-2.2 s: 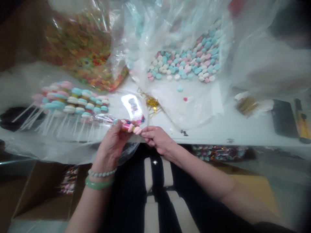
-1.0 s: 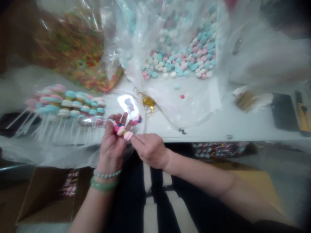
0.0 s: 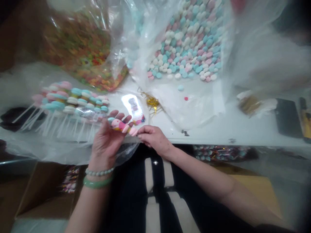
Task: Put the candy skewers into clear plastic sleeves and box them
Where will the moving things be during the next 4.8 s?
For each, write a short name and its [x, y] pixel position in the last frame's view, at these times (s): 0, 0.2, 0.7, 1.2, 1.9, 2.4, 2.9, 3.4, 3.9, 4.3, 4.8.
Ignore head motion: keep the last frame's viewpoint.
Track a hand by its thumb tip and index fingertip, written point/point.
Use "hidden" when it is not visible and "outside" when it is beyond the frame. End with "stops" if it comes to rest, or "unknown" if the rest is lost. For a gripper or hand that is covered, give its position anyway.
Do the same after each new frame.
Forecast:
clear printed plastic sleeve: [103, 118] [106, 121] [109, 119] [108, 119] [113, 114] [113, 114] [108, 115] [110, 116] [107, 121] [105, 118] [108, 118]
left hand: [111, 114]/[115, 114] [112, 114]/[117, 121] [114, 113]/[127, 118] [117, 114]/[119, 115] [122, 115]/[132, 125] [119, 114]/[129, 120] [112, 112]/[120, 110] [115, 114]/[128, 117] [123, 120]/[117, 119] [109, 110]/[119, 119] [111, 112]/[125, 121]

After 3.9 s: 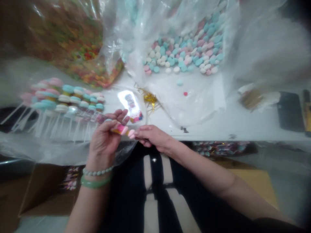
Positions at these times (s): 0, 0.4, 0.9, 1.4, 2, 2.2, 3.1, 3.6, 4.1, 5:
pink-ended candy skewer: [119, 128] [117, 127] [120, 125] stops
clear printed plastic sleeve: [101, 120] [98, 117] [102, 117] [103, 116] [106, 118] [105, 119] [105, 116] [106, 116] [109, 116] [109, 117]
left hand: [119, 119]/[112, 117] [102, 109]/[113, 118] [104, 110]/[121, 119] [109, 111]/[126, 122] [112, 112]/[118, 114] [107, 112]/[116, 115] [106, 109]/[116, 112] [109, 109]/[118, 117] [113, 110]/[123, 122] [114, 110]/[121, 118]
right hand: [132, 134]/[134, 138] [133, 138]/[130, 140] [137, 134]/[132, 135] [133, 130]/[131, 134] [133, 129]/[132, 132] [133, 130]/[133, 132] [134, 134]/[131, 134] [133, 138]/[134, 141] [133, 136]/[135, 136] [136, 133]/[138, 133]

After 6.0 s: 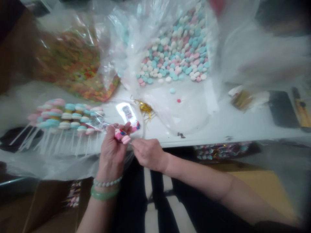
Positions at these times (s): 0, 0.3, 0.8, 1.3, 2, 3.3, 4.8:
pink-ended candy skewer: [118, 133] [116, 132] [118, 138] [105, 137] [103, 142] [104, 112] [117, 123]
clear printed plastic sleeve: [106, 126] [102, 122] [104, 131] [92, 132] [91, 139] [103, 110] [117, 121]
left hand: [112, 121]/[116, 127] [109, 118]/[114, 124] [114, 123]/[117, 124] [98, 125]/[104, 130] [98, 131]/[101, 133] [122, 112]/[125, 113] [117, 132]/[119, 136]
right hand: [134, 147]/[134, 150] [132, 147]/[132, 150] [132, 153]/[134, 149] [125, 149]/[127, 148] [122, 154]/[122, 158] [125, 127]/[121, 123] [154, 127]/[152, 130]

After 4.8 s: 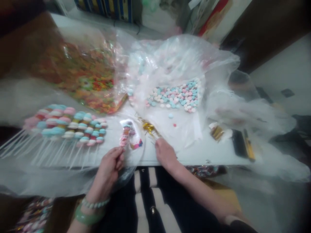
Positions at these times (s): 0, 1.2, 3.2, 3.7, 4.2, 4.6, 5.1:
pink-ended candy skewer: [125, 138] [137, 134] hidden hidden hidden hidden hidden
clear printed plastic sleeve: [125, 137] [138, 132] hidden hidden hidden hidden hidden
gold twist tie: [155, 139] [134, 146] hidden hidden hidden hidden hidden
clear printed plastic sleeve: hidden hidden [131, 134] [117, 146] [114, 165] [85, 186] [85, 180]
left hand: [125, 148]/[124, 151] [137, 144]/[132, 153] unknown
right hand: [156, 145]/[153, 148] [132, 151]/[135, 145] [140, 136]/[138, 136] [127, 144]/[131, 149] [133, 140]/[132, 136] [98, 160]/[101, 159] [118, 146]/[117, 147]

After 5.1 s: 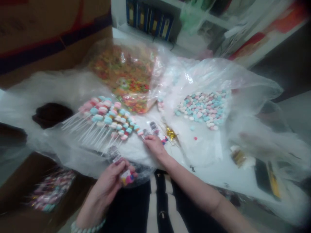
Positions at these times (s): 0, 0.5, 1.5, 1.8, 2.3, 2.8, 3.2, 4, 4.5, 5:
clear printed plastic sleeve: [120, 165] [127, 142] [123, 147] [123, 149] [123, 150] [134, 143] [154, 142] [150, 135] [133, 131] [141, 133]
blue, white and pink candy skewer: [137, 129] [148, 142] [136, 118] [128, 102] [140, 116] [160, 135] [158, 133] [157, 129] [154, 138] [152, 143]
left hand: [129, 161]/[128, 166] [136, 140]/[133, 137] [129, 142]/[129, 140] [129, 143]/[129, 142] [128, 145]/[129, 144] [136, 138]/[139, 138] [161, 139]/[158, 137] [146, 136]/[148, 138] [138, 133]/[139, 131] [143, 131]/[144, 133]
right hand: [144, 143]/[144, 144] [161, 157]/[162, 160] [149, 123]/[146, 124] [139, 112]/[139, 116] [153, 114]/[151, 116] [168, 150]/[166, 149] [163, 149]/[163, 148] [165, 142]/[165, 144] [177, 153]/[171, 154] [175, 156]/[169, 159]

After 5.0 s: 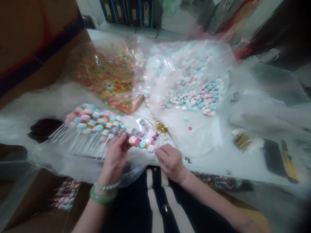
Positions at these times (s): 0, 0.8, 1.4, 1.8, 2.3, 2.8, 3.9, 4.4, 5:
clear printed plastic sleeve: [123, 135] [130, 136] [127, 134] [122, 132] [123, 131] [125, 132] [126, 131] [125, 134] [122, 135]
blue, white and pink candy skewer: [138, 142] [139, 142] [136, 140] [133, 138] [133, 138] [132, 137] [131, 139] [131, 138] [131, 142]
left hand: [126, 133]/[126, 134] [137, 137]/[136, 139] [135, 136]/[135, 138] [127, 130]/[129, 128] [128, 128]/[132, 131] [130, 129]/[133, 133] [128, 126]/[133, 132] [126, 126]/[132, 129] [128, 131]/[132, 134]
right hand: [160, 153]/[155, 157] [154, 154]/[150, 155] [150, 152]/[144, 152] [150, 150]/[147, 153] [147, 152]/[148, 152] [143, 151]/[144, 152] [143, 154]/[139, 157] [144, 148]/[143, 150] [145, 149]/[144, 151]

